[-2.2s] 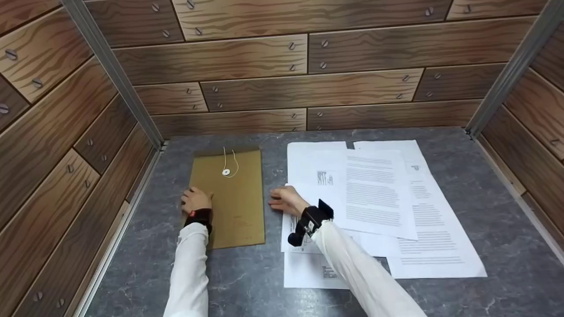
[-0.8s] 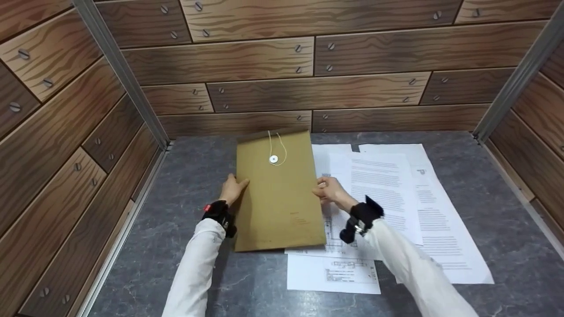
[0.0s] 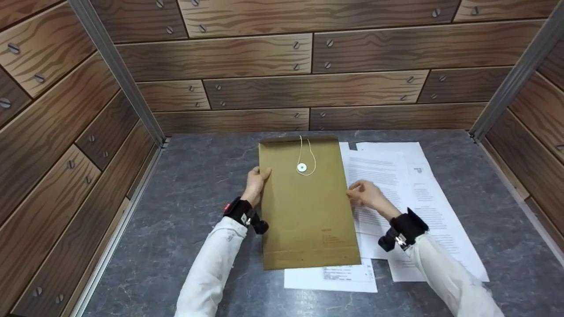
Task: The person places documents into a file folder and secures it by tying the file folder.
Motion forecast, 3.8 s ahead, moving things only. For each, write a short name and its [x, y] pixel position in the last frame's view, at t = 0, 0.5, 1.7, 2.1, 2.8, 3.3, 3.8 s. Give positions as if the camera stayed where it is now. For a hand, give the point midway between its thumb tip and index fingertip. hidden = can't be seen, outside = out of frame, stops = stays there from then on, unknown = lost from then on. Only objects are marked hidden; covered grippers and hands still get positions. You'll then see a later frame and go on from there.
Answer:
brown string-tie file envelope: [307, 201] [309, 201] [313, 198] [317, 197] [315, 201] [306, 207] [292, 194]
left hand: [279, 172] [282, 171] [286, 169] [289, 166] [291, 162] [293, 160] [296, 151]
right hand: [354, 193] [318, 156] [338, 111] [331, 118] [343, 125] [353, 146] [347, 154]

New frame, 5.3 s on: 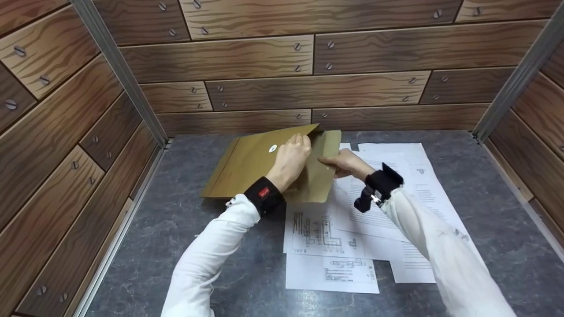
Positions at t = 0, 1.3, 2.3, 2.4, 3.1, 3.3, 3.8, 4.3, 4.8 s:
brown string-tie file envelope: [260, 165] [253, 146] [231, 161] [231, 159] [232, 168] [230, 170] [228, 176] stops
left hand: [309, 145] [268, 135] [243, 141] [241, 140] [243, 160] [243, 169] [246, 188] [252, 198] [291, 192]
right hand: [330, 166] [310, 162] [279, 187] [276, 184] [276, 196] [280, 194] [312, 190] [349, 180] [400, 182]

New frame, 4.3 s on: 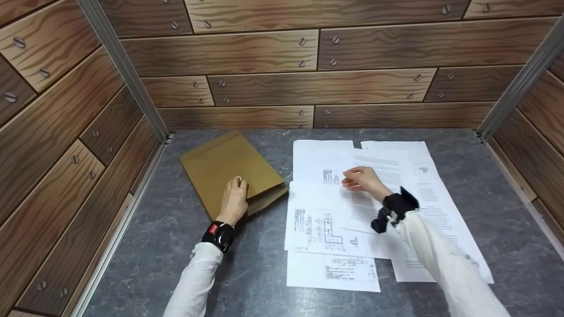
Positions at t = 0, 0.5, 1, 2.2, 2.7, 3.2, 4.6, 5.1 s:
white sheet of printed text: [380, 192] [380, 192] [380, 192] [380, 190] [356, 185] [338, 190] [336, 206] [336, 208]
left hand: [254, 195] [293, 189] [338, 195] [356, 207] [333, 204] [319, 202] [315, 206] [315, 210]
right hand: [352, 178] [403, 181] [429, 197] [416, 191] [391, 192] [372, 195] [355, 159] [359, 166]

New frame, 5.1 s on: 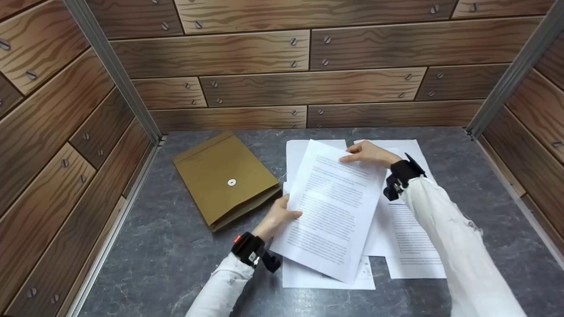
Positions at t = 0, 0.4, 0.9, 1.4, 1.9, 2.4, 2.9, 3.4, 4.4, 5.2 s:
white sheet of printed text: [330, 207] [328, 213] [328, 218] [334, 204] [340, 182] [339, 170] [338, 172] [333, 168] [346, 174] [314, 177]
left hand: [309, 209] [308, 211] [308, 213] [283, 193] [262, 190] [254, 196] [245, 201] [250, 192] [266, 189] [272, 183]
right hand: [352, 165] [351, 177] [354, 184] [368, 182] [381, 178] [383, 176] [384, 177] [382, 173] [392, 163] [367, 178]

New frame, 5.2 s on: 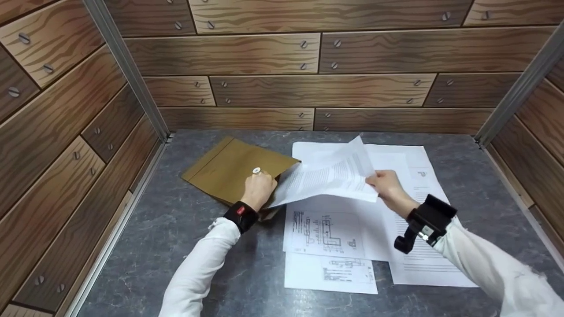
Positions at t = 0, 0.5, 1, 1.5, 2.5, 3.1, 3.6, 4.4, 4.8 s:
brown string-tie file envelope: [240, 172] [243, 172] [245, 171] [244, 172] [245, 174] [246, 174] [242, 173] [220, 172] [221, 174]
white sheet of printed text: [319, 179] [297, 178] [289, 180] [285, 184] [285, 185] [282, 179] [278, 176] hidden hidden
left hand: [277, 183] [284, 179] [284, 180] [279, 172] [278, 172] [278, 174] [273, 178] [239, 190] [254, 199]
right hand: [373, 182] [341, 184] [317, 184] [316, 200] [299, 200] [289, 195] [288, 195] [333, 182] [361, 188]

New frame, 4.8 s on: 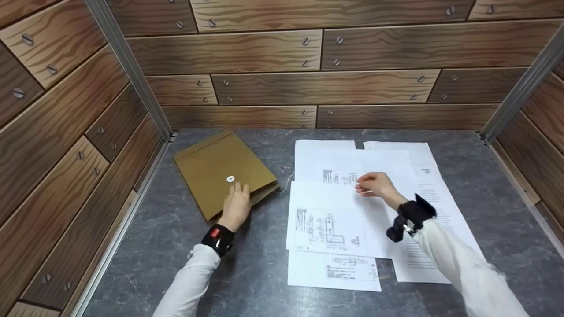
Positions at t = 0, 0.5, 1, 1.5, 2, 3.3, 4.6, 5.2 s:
white sheet with technical drawing: [343, 218] [343, 218] [343, 218] [345, 217] [342, 209] [335, 205] [346, 197] [349, 193]
left hand: [257, 197] [292, 204] [300, 208] [301, 209] [300, 206] [297, 202] [238, 200] [244, 191]
right hand: [365, 186] [402, 201] [403, 210] [395, 209] [393, 205] [375, 209] [387, 204] [390, 200]

